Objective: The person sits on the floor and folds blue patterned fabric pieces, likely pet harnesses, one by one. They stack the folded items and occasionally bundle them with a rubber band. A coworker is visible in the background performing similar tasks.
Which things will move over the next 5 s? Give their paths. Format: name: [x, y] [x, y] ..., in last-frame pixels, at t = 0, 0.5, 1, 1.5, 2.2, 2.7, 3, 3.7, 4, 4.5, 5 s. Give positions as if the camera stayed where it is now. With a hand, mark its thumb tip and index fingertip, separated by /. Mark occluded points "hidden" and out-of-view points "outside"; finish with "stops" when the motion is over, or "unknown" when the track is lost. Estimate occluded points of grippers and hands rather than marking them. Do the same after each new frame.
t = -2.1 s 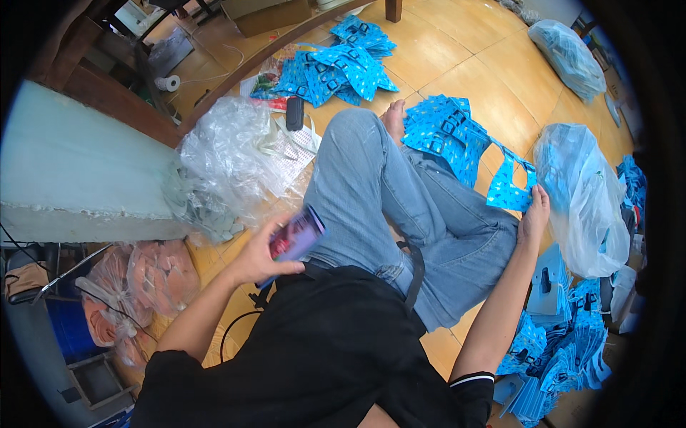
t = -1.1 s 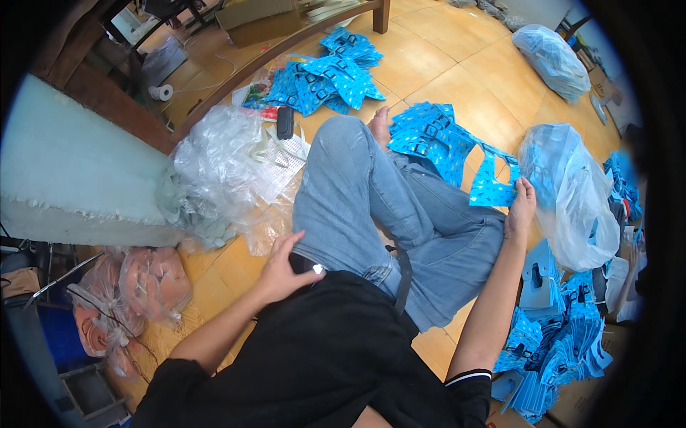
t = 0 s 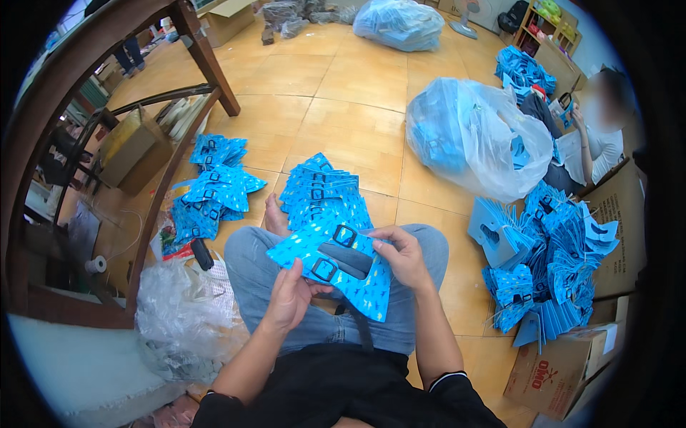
blue patterned fabric harness with black buckles: [338, 264] [311, 223] [312, 238] [313, 242] [315, 252] [322, 277] [321, 271] [308, 278] [308, 279] [309, 277] [315, 262]
left hand: [298, 260]/[314, 248] [283, 240]/[288, 228] [304, 256]/[318, 242] [294, 263]/[304, 240] [308, 261]/[322, 253] [299, 261]/[320, 261] [293, 254]/[307, 252] [300, 260]/[305, 246] [302, 262]/[306, 246] [303, 263]/[307, 246] [290, 250]/[292, 239]
right hand: [376, 241]/[371, 230] [335, 253]/[359, 217] [348, 232]/[329, 226] [329, 256]/[325, 229] [316, 268]/[325, 228] [352, 236]/[339, 240] [344, 251]/[343, 226] [326, 268]/[322, 249] [329, 274]/[322, 255] [331, 272]/[331, 259] [358, 240]/[372, 213]

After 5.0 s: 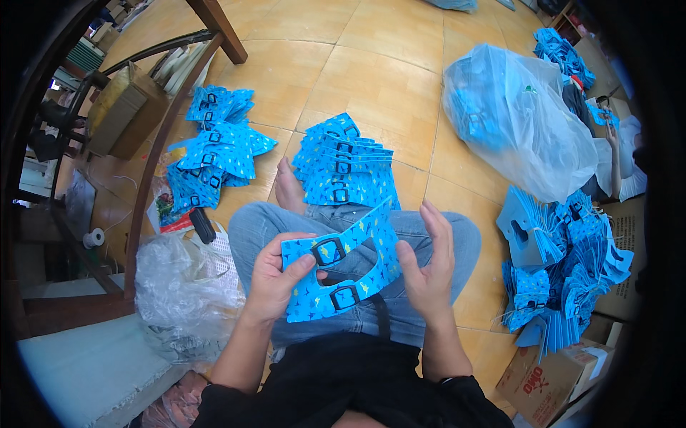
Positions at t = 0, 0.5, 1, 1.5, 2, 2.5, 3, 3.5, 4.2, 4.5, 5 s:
blue patterned fabric harness with black buckles: [341, 270] [360, 243] [355, 273] [333, 309] [330, 316] [332, 314] [334, 310] [335, 306] [356, 250] [357, 238] [357, 237]
left hand: [311, 255]/[312, 237] [322, 271]/[315, 232] [334, 283]/[329, 240] [342, 293]/[334, 277] [346, 302]/[335, 286] [345, 301]/[339, 284] [349, 297]/[341, 278] [353, 296]/[344, 272] [355, 277]/[340, 251] [359, 288]/[346, 258] [356, 287]/[345, 260]
right hand: [395, 245]/[416, 213] [417, 237]/[422, 216] [403, 256]/[399, 232] [354, 287]/[347, 273] [353, 297]/[342, 284] [353, 294]/[350, 280] [357, 292]/[349, 277] [359, 288]/[350, 273] [354, 287]/[351, 263] [351, 289]/[350, 265] [349, 290]/[352, 272]

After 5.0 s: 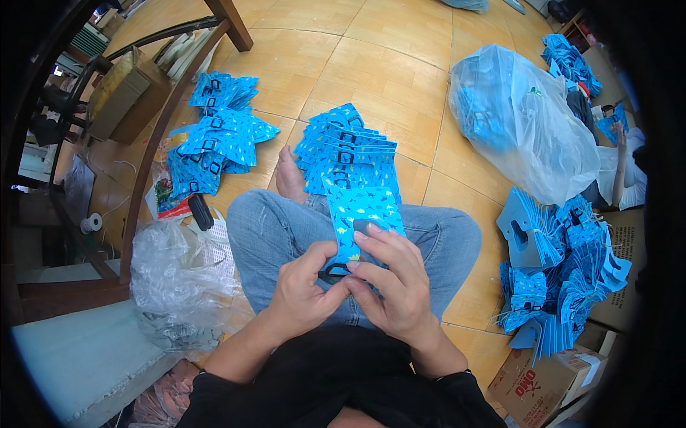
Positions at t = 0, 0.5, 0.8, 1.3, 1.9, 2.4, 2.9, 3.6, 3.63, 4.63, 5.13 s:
blue patterned fabric harness with black buckles: [359, 227] [368, 223] [374, 243] [393, 232] [397, 267] [417, 289] [394, 236] [329, 138] [327, 137] [364, 170] [356, 179]
left hand: [355, 279]/[346, 251] [355, 274]/[352, 257] [356, 272]/[349, 249] [322, 264]/[285, 213] [308, 310]/[301, 257] [314, 349]/[307, 291] [378, 293]/[382, 239] [334, 194]/[336, 157] [334, 192]/[337, 158] [337, 210]/[339, 167] [342, 218]/[343, 181]
right hand: [348, 281]/[353, 263] [360, 265]/[370, 257] [406, 247]/[416, 242] [443, 248]/[438, 233] [474, 285]/[473, 265] [488, 306]/[492, 276] [445, 306]/[469, 301] [374, 204]/[388, 175] [373, 198]/[386, 169] [392, 245]/[397, 220] [388, 258]/[384, 228]

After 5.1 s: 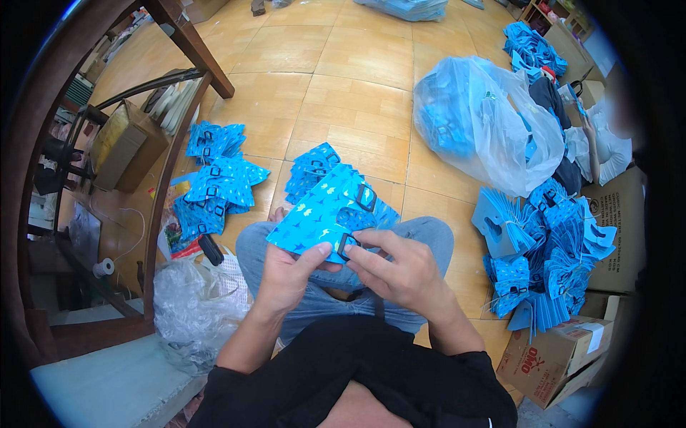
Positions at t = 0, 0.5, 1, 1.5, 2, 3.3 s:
blue patterned fabric harness with black buckles: [330, 217] [326, 214] [347, 202] [368, 236] [367, 234] [354, 198]
left hand: [325, 245]/[323, 218] [312, 244]/[313, 214] [297, 236]/[297, 206] [286, 230]/[285, 218] [286, 227]/[285, 215] [287, 241]/[286, 209]
right hand: [360, 267]/[351, 248] [351, 269]/[347, 250] [399, 224]/[404, 200] [405, 234]/[420, 216] [409, 230]/[422, 212] [429, 230]/[413, 208]

